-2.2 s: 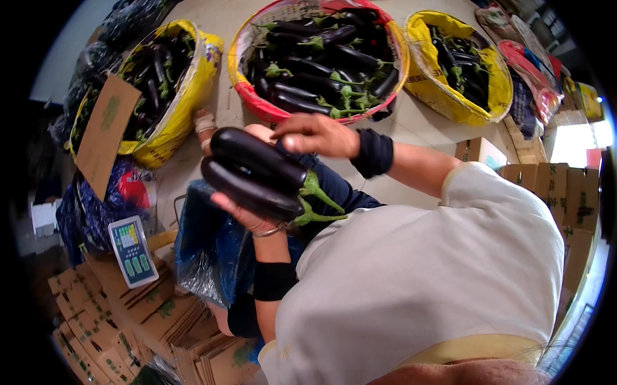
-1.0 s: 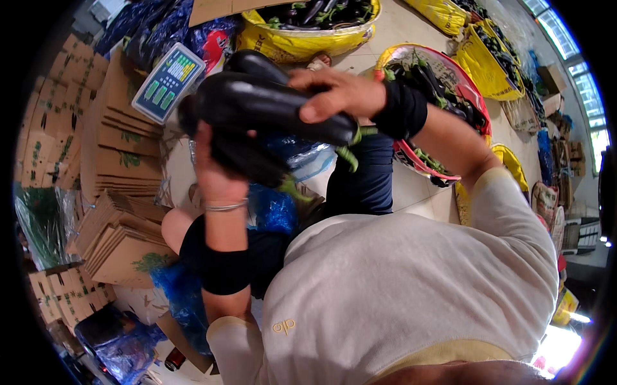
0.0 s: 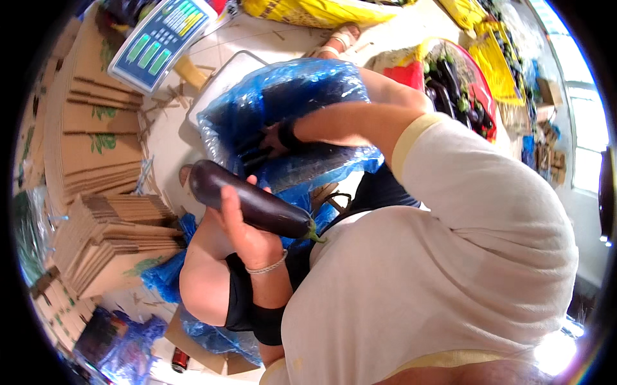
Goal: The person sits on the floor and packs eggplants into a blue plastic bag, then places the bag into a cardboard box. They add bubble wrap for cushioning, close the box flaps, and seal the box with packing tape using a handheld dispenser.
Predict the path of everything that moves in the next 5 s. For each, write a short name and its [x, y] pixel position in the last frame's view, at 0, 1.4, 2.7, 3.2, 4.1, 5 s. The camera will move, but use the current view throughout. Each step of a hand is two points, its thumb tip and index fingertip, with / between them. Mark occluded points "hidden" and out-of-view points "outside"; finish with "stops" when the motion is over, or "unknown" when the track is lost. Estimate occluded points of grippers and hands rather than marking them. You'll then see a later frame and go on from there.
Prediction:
purple eggplant: hidden [424, 108] [446, 109] [422, 105] [279, 123] hidden
blue plastic bag: [284, 123] [284, 123] [284, 123] [284, 123] [312, 129] [301, 122]
left hand: [220, 192]/[229, 177] [294, 99]/[296, 105] [269, 163]/[283, 146] [286, 133]/[277, 126] [286, 105]/[280, 80] [275, 116]/[270, 88]
right hand: [270, 150]/[267, 142] [418, 128]/[427, 120] [464, 121]/[461, 117] [421, 121]/[430, 111] [293, 106]/[286, 113] [248, 147]/[253, 145]

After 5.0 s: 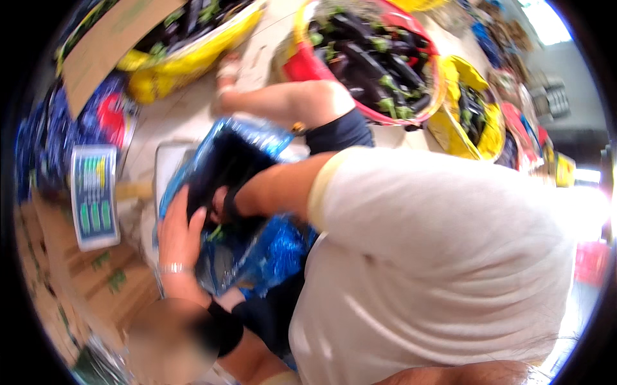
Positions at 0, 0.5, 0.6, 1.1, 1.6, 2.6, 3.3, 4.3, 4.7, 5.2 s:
long-stemmed purple eggplant: hidden [368, 26] [359, 29] [352, 35] [387, 78] [437, 103] [143, 242] [146, 281] [147, 308] [123, 354]
purple eggplant: hidden hidden hidden hidden [393, 71] [350, 88] [107, 217] [115, 259] [118, 280] [90, 320]
purple eggplant: hidden [325, 60] [325, 60] [325, 60] [325, 60] [325, 60] [325, 60] [312, 49] [374, 18] [357, 37]
left hand: [199, 211]/[184, 187] [179, 203]/[163, 177] [165, 202]/[153, 181] [321, 76]/[322, 68] [295, 103]/[292, 76] [333, 122]/[329, 65] [109, 279]/[100, 237] [126, 312]/[109, 262] [129, 334]/[108, 285] [120, 372]/[87, 326]
right hand: [217, 219]/[222, 212] [317, 34]/[314, 32] [354, 50]/[365, 48] [387, 40]/[372, 43] [399, 80]/[403, 74] [396, 48]/[382, 49] [339, 83]/[344, 66] [310, 57]/[317, 39] [378, 14]/outside outside/[287, 17]

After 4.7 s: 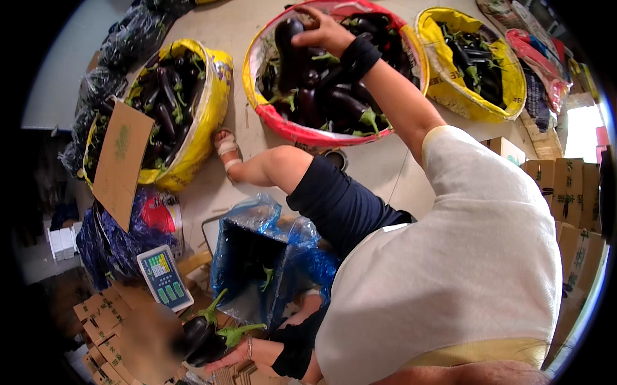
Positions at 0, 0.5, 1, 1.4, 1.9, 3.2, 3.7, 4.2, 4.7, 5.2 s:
long-stemmed purple eggplant: [208, 349] [195, 371] outside outside [212, 382] hidden hidden hidden hidden hidden
purple eggplant: [192, 335] [176, 361] [189, 380] [192, 377] [193, 373] hidden hidden hidden hidden hidden
purple eggplant: [289, 50] [223, 174] [231, 273] [257, 263] [237, 336] hidden hidden hidden hidden hidden
blue plastic bag: [253, 262] [253, 262] [253, 262] [253, 262] [253, 262] [253, 262] [253, 262] [249, 267] [250, 274] [246, 278]
left hand: [202, 365]/[186, 339] outside/[176, 365] outside outside outside [180, 311]/[172, 294] [231, 323]/[246, 307] [248, 329]/[243, 330] [267, 319]/[257, 329] [251, 324]/[244, 325]
right hand: [294, 40]/[293, 13] [189, 120]/[195, 147] [253, 271]/[236, 275] [267, 268]/[251, 271] [199, 333]/[195, 324] [253, 137]/[243, 94] [278, 145]/[263, 120] [274, 222]/[261, 219] [283, 247]/[271, 248] [243, 255]/[237, 257]

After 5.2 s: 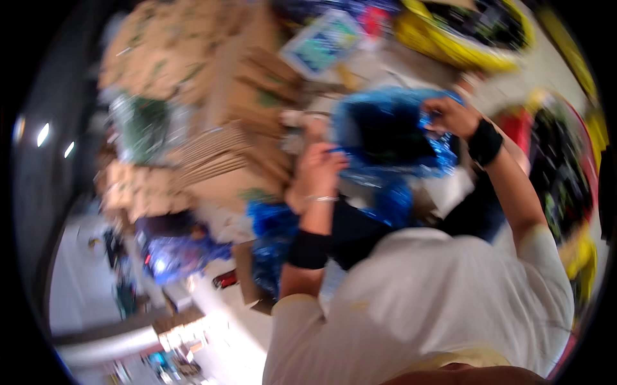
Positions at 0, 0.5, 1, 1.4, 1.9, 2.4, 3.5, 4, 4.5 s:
blue plastic bag: [393, 133] [405, 114] [414, 100] [405, 129] [424, 125] stops
bubble wrap sheet: [333, 281] [333, 281] [333, 281] [333, 281] [333, 281] [300, 234] [363, 164] [415, 193] [372, 205]
left hand: [338, 151]/[332, 144] [412, 141]/[410, 136] [372, 97]/[364, 92] [409, 161]/[407, 158] [296, 211]/[291, 208] [277, 208]/[275, 209] [301, 121]/[282, 90] [307, 124]/[303, 94] [284, 230]/[274, 226]
right hand: [428, 126]/[425, 120] [449, 92]/[442, 87] [453, 89]/[448, 74] [427, 126]/[421, 121] [443, 117]/[439, 109] [356, 137]/[340, 114] [428, 30]/[404, 22] [387, 32]/[363, 10] [423, 188]/[397, 184]

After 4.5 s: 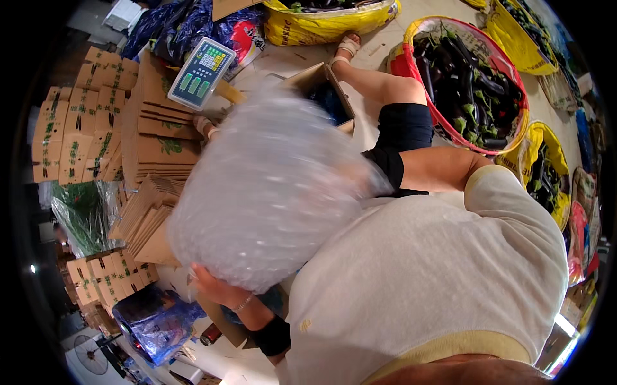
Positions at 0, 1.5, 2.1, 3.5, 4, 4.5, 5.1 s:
cardboard box: [320, 98] [320, 98] [320, 98] [320, 98] [320, 98] [320, 98] [291, 118]
bubble wrap sheet: [270, 193] [294, 228] [310, 206] [288, 124] [290, 116] [289, 118] [286, 127]
left hand: [213, 258]/[206, 259] [324, 223]/[321, 194] [312, 235]/[246, 217] [264, 137]/[246, 134] [294, 150]/[292, 114] [294, 164]/[294, 121] [295, 163]/[296, 122]
right hand: [317, 154]/[295, 164] [268, 244]/[227, 211] [299, 193]/[299, 195] [315, 146]/[295, 132] [320, 133]/[297, 139] [320, 136]/[302, 136] [315, 134]/[316, 122]

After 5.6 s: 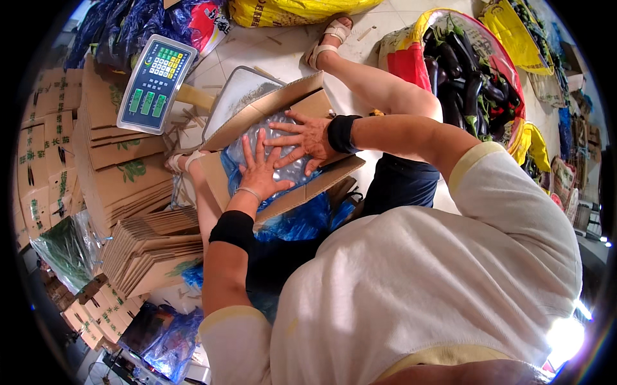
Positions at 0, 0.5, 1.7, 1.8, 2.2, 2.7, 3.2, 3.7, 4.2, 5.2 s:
cardboard box: [278, 149] [277, 150] [282, 143] [283, 144] [282, 152] [296, 151] [278, 123] [285, 124] [283, 131] [286, 127]
bubble wrap sheet: [275, 154] [275, 157] [276, 138] [276, 138] hidden hidden hidden hidden hidden hidden
left hand: [288, 185]/[284, 144] [268, 167]/[268, 146] [258, 141]/[223, 139] [259, 141]/[223, 139] [244, 154]/[208, 161] [245, 158]/[228, 145] [235, 114]/[221, 105] [255, 108]/[230, 103] [255, 115]/[232, 109] [252, 116]/[228, 109]
right hand: [309, 175]/[278, 167] [305, 171]/[276, 164] [281, 130]/[271, 135] [279, 119]/[263, 116] [303, 153]/[283, 128] [322, 143]/[318, 120] [314, 119]/[307, 99] [317, 117]/[313, 97] [322, 124]/[328, 91] [358, 125]/[356, 129]

